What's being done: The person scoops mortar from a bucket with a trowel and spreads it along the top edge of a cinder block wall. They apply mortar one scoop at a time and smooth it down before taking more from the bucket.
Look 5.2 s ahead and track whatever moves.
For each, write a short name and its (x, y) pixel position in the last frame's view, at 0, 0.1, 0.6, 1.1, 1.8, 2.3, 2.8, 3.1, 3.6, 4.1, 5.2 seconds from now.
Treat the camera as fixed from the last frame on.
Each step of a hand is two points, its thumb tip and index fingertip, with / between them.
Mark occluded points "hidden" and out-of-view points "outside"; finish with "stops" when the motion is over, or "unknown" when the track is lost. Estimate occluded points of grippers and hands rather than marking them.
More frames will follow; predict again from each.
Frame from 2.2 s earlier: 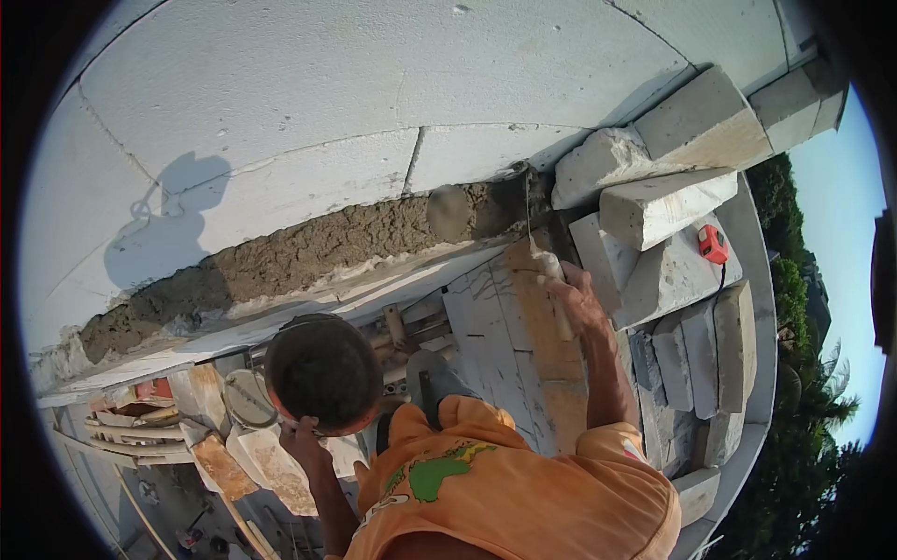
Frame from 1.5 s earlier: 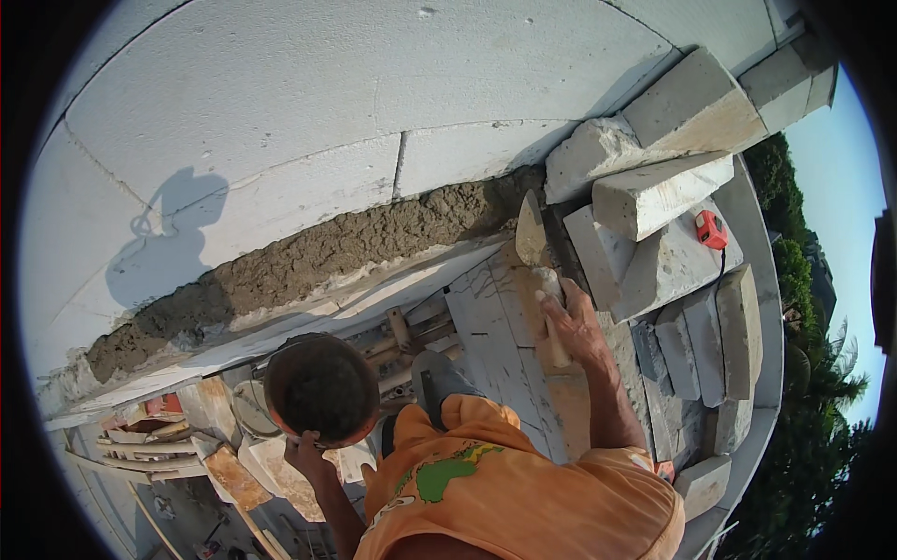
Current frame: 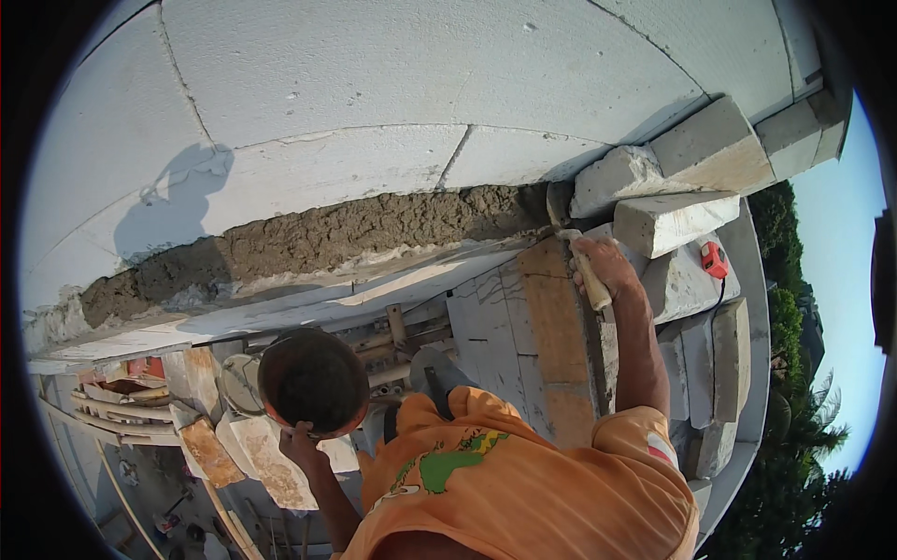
orange mortar bucket: (313, 382) (312, 383) (310, 388) (313, 388) (306, 396) (303, 393) (297, 404) (296, 414) (301, 409) (312, 398) (302, 414)
trowel with wooden handle: (572, 241) (569, 237) (526, 250) (515, 236) (572, 237) (532, 297) (515, 272) (491, 283) (453, 288) (500, 226) (291, 274)
left hand: (307, 424)/(300, 420) (307, 424)/(300, 419) (307, 431)/(301, 423) (306, 431)/(301, 429) (302, 436)/(296, 431) (293, 433)/(286, 433) (288, 447)/(281, 443) (293, 461)/(282, 454) (298, 454)/(287, 451) (310, 442)/(309, 444) (315, 457)/(311, 460)
right hand: (576, 237)/(573, 251) (575, 236)/(571, 251) (526, 264)/(532, 275) (524, 275)/(534, 259) (580, 271)/(580, 259) (516, 325)/(531, 321) (491, 275)/(503, 279) (466, 292)/(478, 293) (430, 313)/(444, 313) (502, 263)/(514, 247) (287, 291)/(299, 293)

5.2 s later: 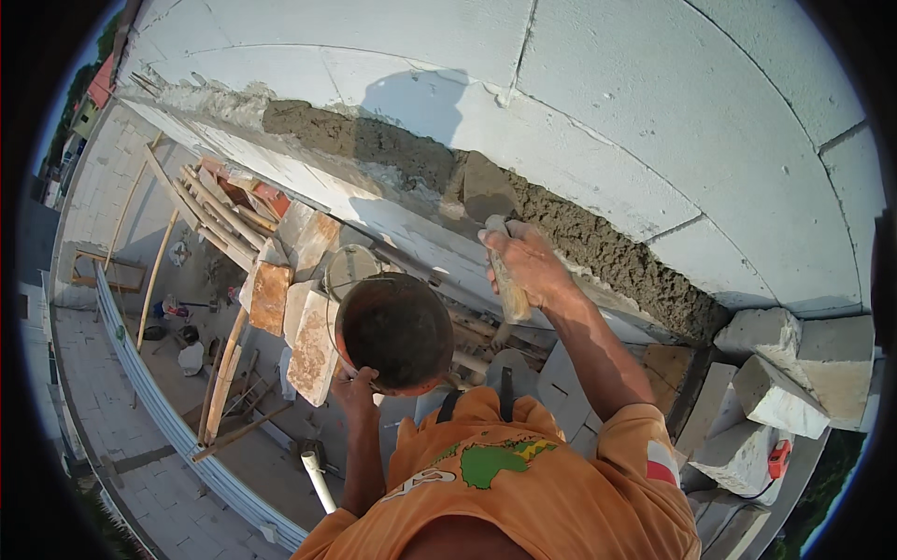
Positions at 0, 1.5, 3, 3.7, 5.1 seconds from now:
orange mortar bucket: (394, 333) (440, 318) (419, 323) (408, 325) (389, 334)
trowel with wooden handle: (495, 224) (501, 330) (686, 292) (670, 330) (504, 256)
left hand: (373, 372)/(368, 372) (408, 351)/(404, 352) (382, 356)/(378, 353) (373, 354)/(370, 341) (373, 371)/(372, 374)
right hand: (484, 234)/(488, 244) (527, 349)/(532, 335) (679, 336)/(694, 318) (668, 346)/(659, 365) (514, 294)/(514, 292)

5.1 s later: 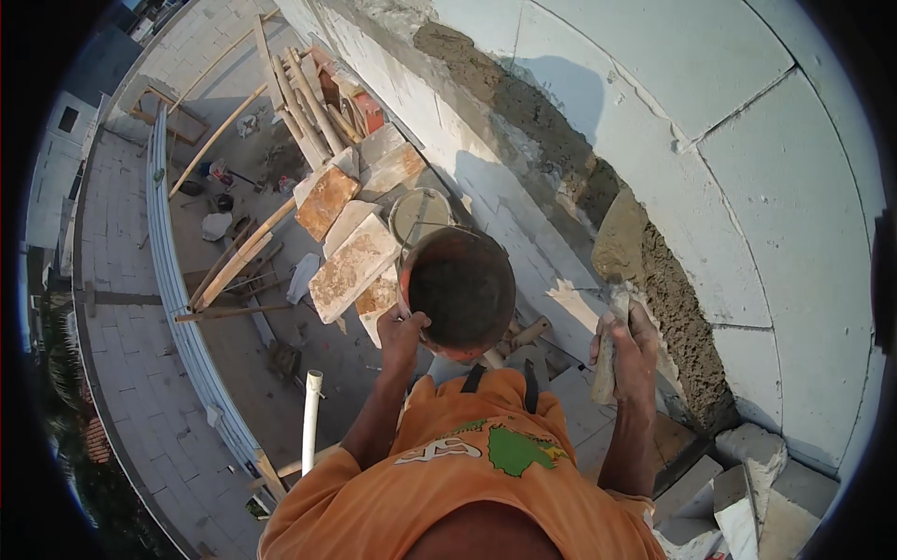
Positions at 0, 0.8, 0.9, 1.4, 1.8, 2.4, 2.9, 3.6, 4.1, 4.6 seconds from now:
orange mortar bucket: (457, 291) (462, 293) (462, 296) (463, 304) (446, 297) (416, 299) (414, 305) (414, 303) (419, 300) (435, 290)
trowel with wooden handle: (615, 277) (471, 323) (486, 296) (461, 330) (466, 318) (614, 174) (601, 154) (627, 185) (580, 215) (609, 274)
left hand: (423, 319)/(421, 321) (430, 328)/(426, 320) (432, 330)/(428, 325) (433, 336)/(429, 325) (408, 330)/(405, 331) (392, 336)/(389, 339) (393, 339)/(386, 345) (393, 337)/(390, 342) (397, 333)/(389, 337) (402, 320)/(397, 321)
right hand: (609, 316)/(605, 313) (497, 349)/(497, 330) (516, 331)/(518, 312) (480, 351)/(486, 342) (496, 342)/(498, 344) (615, 223)/(633, 190) (624, 157)/(618, 171) (642, 203)/(643, 204) (577, 268)/(594, 240) (584, 321)/(608, 296)

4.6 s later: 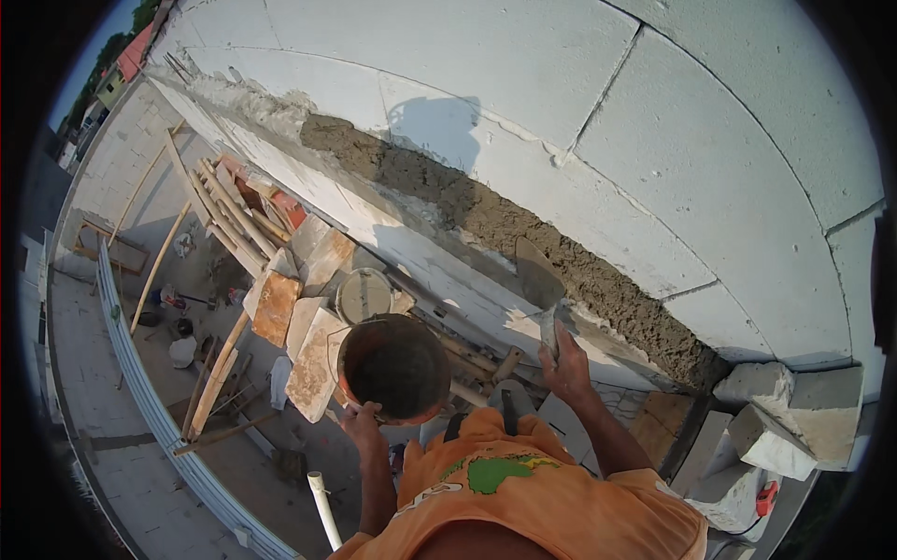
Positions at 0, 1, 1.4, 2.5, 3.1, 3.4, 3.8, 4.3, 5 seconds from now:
orange mortar bucket: (394, 368) (407, 362) (399, 356) (385, 384) (380, 386) (378, 385) (379, 379) (376, 372) (388, 364)
trowel with wooden handle: (544, 298) (418, 386) (437, 334) (463, 186) (473, 193) (424, 177) (499, 215) (512, 228) (517, 313)
right hand: (536, 349)/(550, 318) (446, 400)/(449, 388) (482, 363)/(469, 356) (476, 188)/(485, 196) (486, 200)/(496, 208) (428, 178)/(444, 188) (506, 229)/(517, 220) (519, 264)/(528, 245) (524, 361)/(534, 326)

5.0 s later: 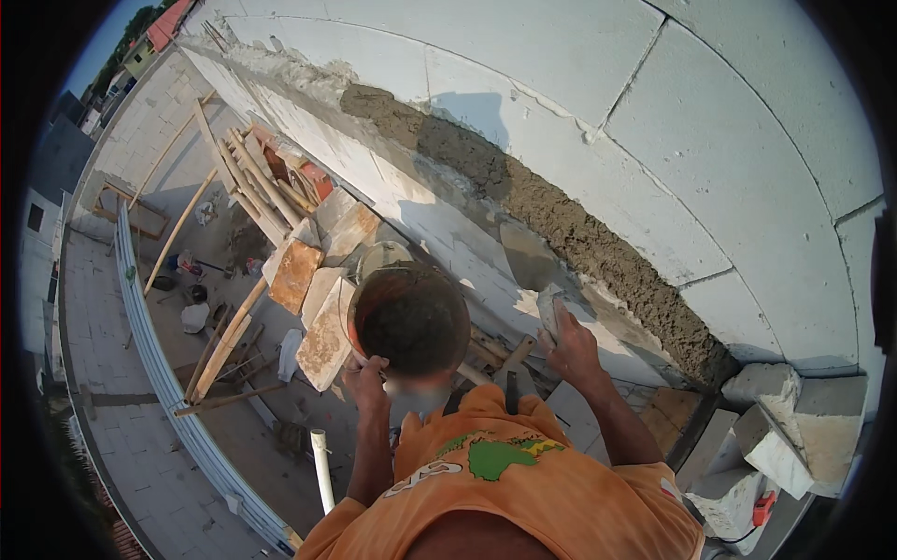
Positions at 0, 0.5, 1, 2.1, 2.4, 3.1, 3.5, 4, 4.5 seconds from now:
orange mortar bucket: (408, 325) (422, 318) (402, 325) (391, 325) (392, 318) (376, 320) (381, 347) (370, 379) (371, 372)
trowel with wooden handle: (540, 284) (461, 286) (426, 326) (433, 296) (414, 350) (410, 270) (370, 78) (356, 70) (370, 64)
left hand: (382, 359)/(377, 361) (399, 364)/(396, 367) (379, 368)/(376, 364) (377, 371)/(372, 361) (378, 374)/(369, 357) (362, 367)/(360, 366) (371, 391)/(367, 393) (369, 421)/(360, 416) (368, 414)/(361, 410)
right hand: (542, 333)/(556, 298) (486, 319)/(477, 289) (476, 340)/(458, 313) (477, 333)/(461, 309) (436, 367)/(427, 347) (458, 292)/(448, 285) (388, 99)/(387, 86) (374, 87)/(379, 73) (398, 86)/(386, 65)

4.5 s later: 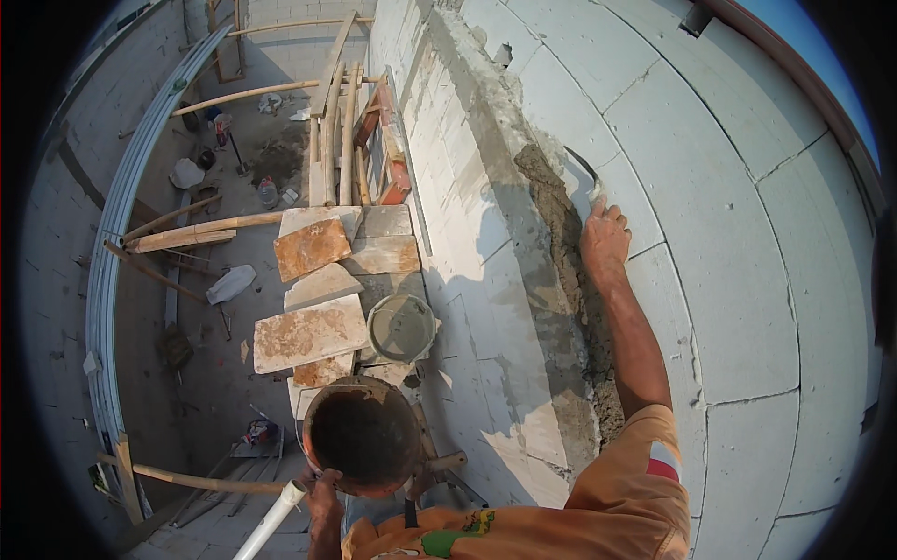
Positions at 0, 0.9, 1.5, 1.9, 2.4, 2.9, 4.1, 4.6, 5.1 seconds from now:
orange mortar bucket: (362, 435) (345, 452) (348, 454) (379, 445) (394, 466) (390, 450) (364, 446) (345, 443) (344, 445)
trowel with wooden handle: (593, 182) (618, 264) (561, 376) (432, 427) (411, 477) (407, 478) (597, 308) (621, 250) (607, 275)
left hand: (335, 473)/(328, 464) (328, 492)/(322, 489) (330, 487)/(324, 486) (364, 481)/(356, 470) (372, 508)/(370, 495) (354, 492)/(351, 489) (336, 481)/(333, 477) (320, 482)/(316, 478) (318, 482)/(315, 479)
right hand: (595, 224)/(603, 197) (614, 323)/(631, 290) (551, 423)/(564, 399) (455, 460)/(456, 446) (433, 500)/(436, 483) (438, 510)/(440, 497) (606, 351)/(602, 336) (615, 293)/(633, 266) (622, 328)/(622, 293)

